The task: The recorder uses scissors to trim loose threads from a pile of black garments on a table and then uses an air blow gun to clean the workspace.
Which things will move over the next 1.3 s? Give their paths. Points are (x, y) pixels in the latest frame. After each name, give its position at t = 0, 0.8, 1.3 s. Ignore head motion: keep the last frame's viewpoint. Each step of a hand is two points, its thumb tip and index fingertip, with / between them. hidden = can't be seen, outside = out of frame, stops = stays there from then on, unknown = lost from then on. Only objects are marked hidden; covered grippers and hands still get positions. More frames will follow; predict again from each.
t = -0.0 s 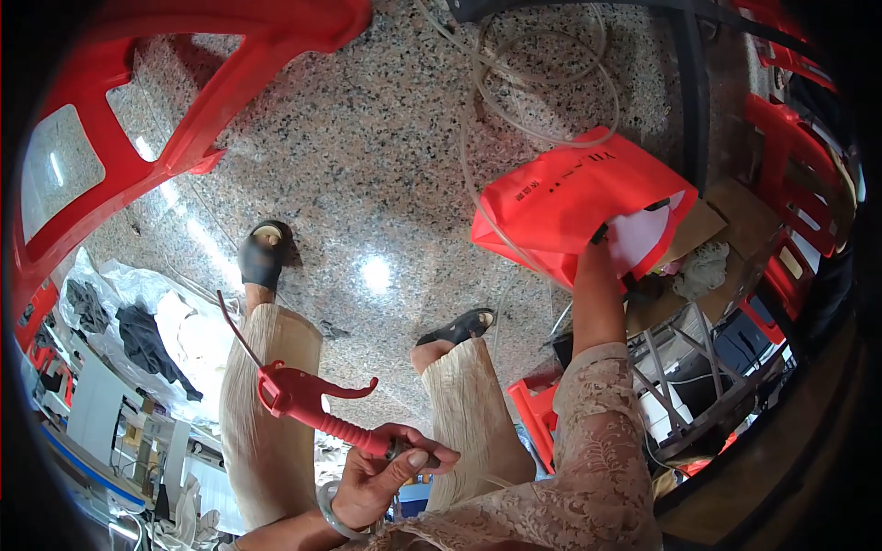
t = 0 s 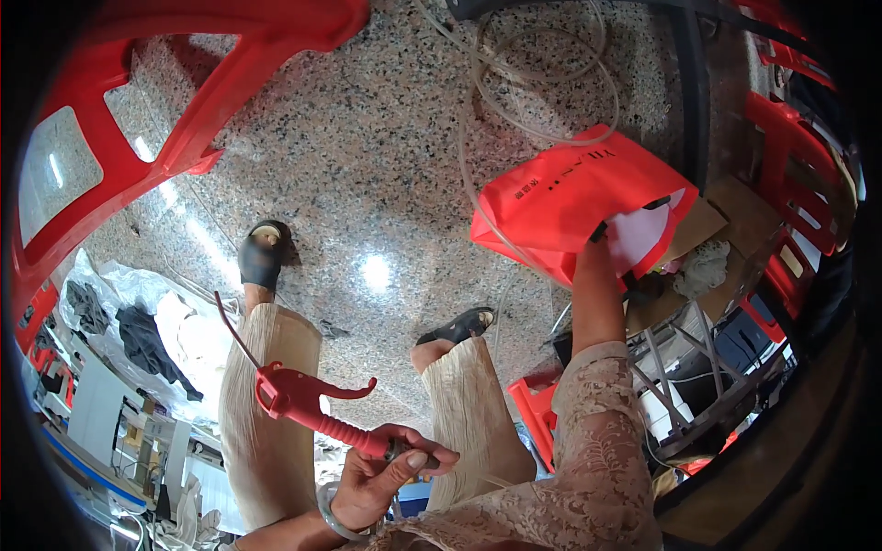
right hand: (578, 173)/(577, 172) (587, 173)/(588, 172) (593, 190)/(597, 189)

